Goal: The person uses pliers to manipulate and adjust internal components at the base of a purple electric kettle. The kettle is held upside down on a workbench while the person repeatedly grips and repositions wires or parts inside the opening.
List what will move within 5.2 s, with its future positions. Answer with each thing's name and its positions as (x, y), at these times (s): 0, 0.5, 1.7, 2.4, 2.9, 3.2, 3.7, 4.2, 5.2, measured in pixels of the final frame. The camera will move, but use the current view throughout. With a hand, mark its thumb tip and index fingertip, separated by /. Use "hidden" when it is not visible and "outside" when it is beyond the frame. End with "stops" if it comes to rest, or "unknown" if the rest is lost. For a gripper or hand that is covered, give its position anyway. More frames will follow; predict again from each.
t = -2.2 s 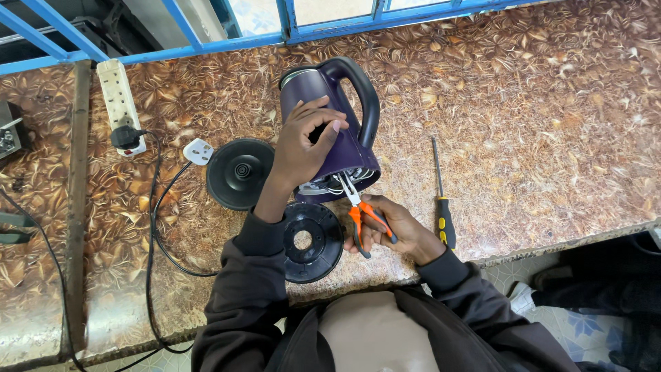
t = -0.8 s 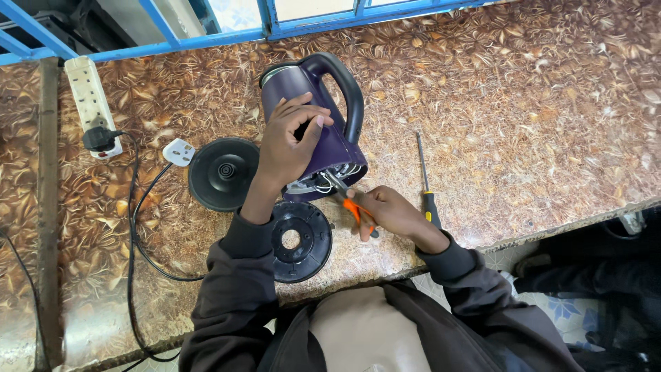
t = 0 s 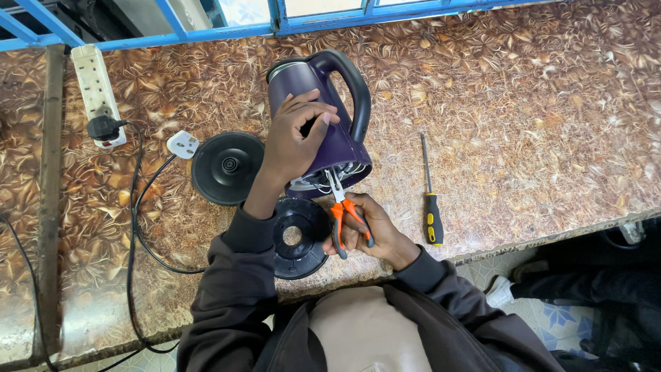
purple electric kettle: (316, 124) (316, 124) (312, 118) (331, 119) (324, 115) (318, 114) (317, 113) stops
orange-handled pliers: (343, 207) (344, 205) (391, 167) (376, 202) (369, 206) (366, 204) (357, 202) (353, 199) (348, 200)
left hand: (325, 111)/(338, 121) (325, 111)/(338, 120) (334, 110)/(340, 115) (335, 106)/(341, 119) (357, 164)/(344, 144) (332, 162)/(338, 142) (324, 170)/(337, 144) stops
right hand: (353, 194)/(369, 231) (351, 191)/(368, 229) (384, 179)/(402, 182) (376, 214)/(370, 231) (363, 213)/(372, 237) (361, 209)/(372, 235) (363, 207)/(380, 226) (359, 204)/(378, 220) (356, 203)/(375, 219)

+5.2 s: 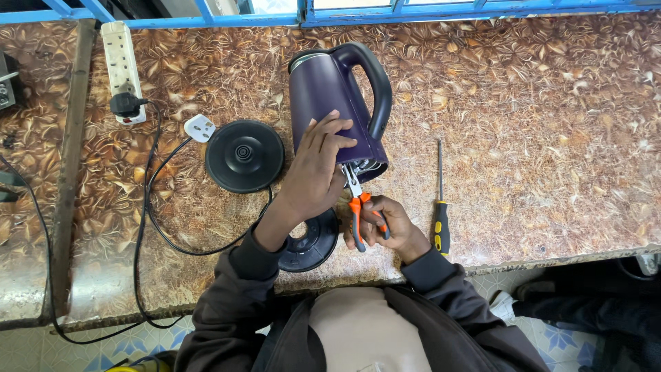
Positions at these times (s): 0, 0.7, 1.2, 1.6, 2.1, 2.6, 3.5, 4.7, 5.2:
orange-handled pliers: (360, 200) (376, 192) (379, 191) (366, 198) (363, 200) (368, 203) (363, 201) (371, 197) (362, 201)
right hand: (368, 204)/(386, 223) (373, 201)/(383, 223) (380, 198)/(386, 219) (368, 205)/(381, 227) (364, 206)/(371, 229) (373, 210)/(372, 235) (373, 209)/(383, 224) (375, 205)/(383, 228) (371, 205)/(384, 223)

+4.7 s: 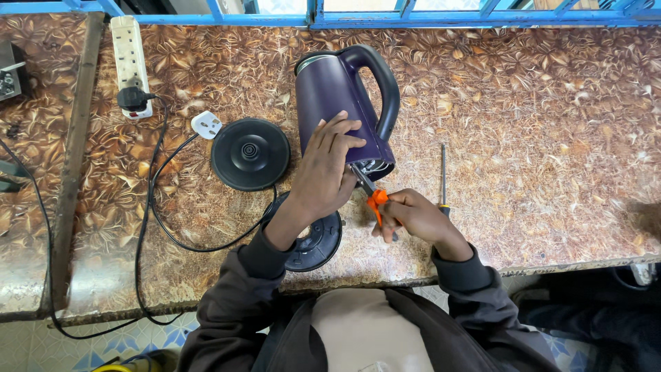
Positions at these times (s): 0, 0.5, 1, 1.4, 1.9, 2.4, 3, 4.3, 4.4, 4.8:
right hand: (381, 207)/(388, 230) (377, 207)/(389, 225) (378, 209)/(392, 227) (381, 212)/(394, 221) (383, 211)/(383, 231) (382, 203)/(386, 224) (379, 208)/(385, 228) (389, 205)/(402, 218) stops

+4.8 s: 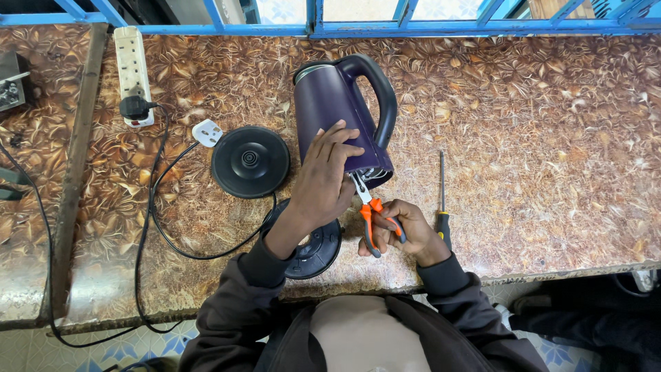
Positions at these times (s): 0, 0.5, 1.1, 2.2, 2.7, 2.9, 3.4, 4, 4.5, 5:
right hand: (384, 212)/(398, 227) (377, 219)/(392, 233) (388, 216)/(384, 237) (389, 212)/(402, 222) (385, 212)/(398, 225) (382, 212)/(394, 226) (383, 216)/(384, 234) (378, 220)/(391, 233) (386, 216)/(400, 230) (387, 213)/(400, 226)

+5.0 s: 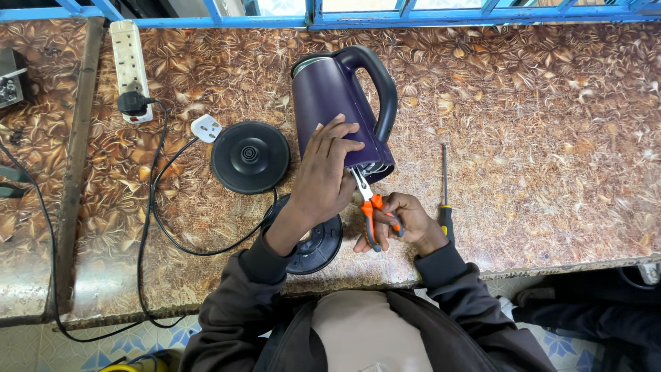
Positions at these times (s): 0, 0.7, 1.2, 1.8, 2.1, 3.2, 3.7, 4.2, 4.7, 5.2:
orange-handled pliers: (372, 204) (367, 205) (379, 198) (388, 195) (376, 205) (397, 220) (371, 229) stops
right hand: (387, 208)/(401, 221) (383, 206)/(393, 224) (389, 204)/(401, 221) (392, 206)/(398, 226) (385, 211)/(398, 230) (401, 242)/(411, 243) (387, 216)/(384, 204) (397, 176)/(362, 166) stops

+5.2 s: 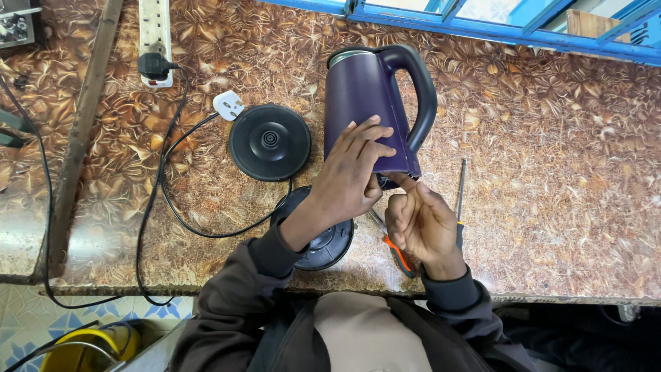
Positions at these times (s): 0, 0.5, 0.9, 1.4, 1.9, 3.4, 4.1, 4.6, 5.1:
orange-handled pliers: (390, 238) (390, 238) (390, 238) (390, 238) (390, 238) (409, 238) (392, 218) (389, 212) (392, 211)
right hand: (424, 187)/(386, 171) (425, 189)/(387, 170) (424, 190)/(385, 170) (425, 189)/(388, 171) (416, 186)/(384, 172) (416, 248)/(416, 251) (399, 222)/(390, 243) (395, 218)/(392, 239) (395, 216)/(390, 239)

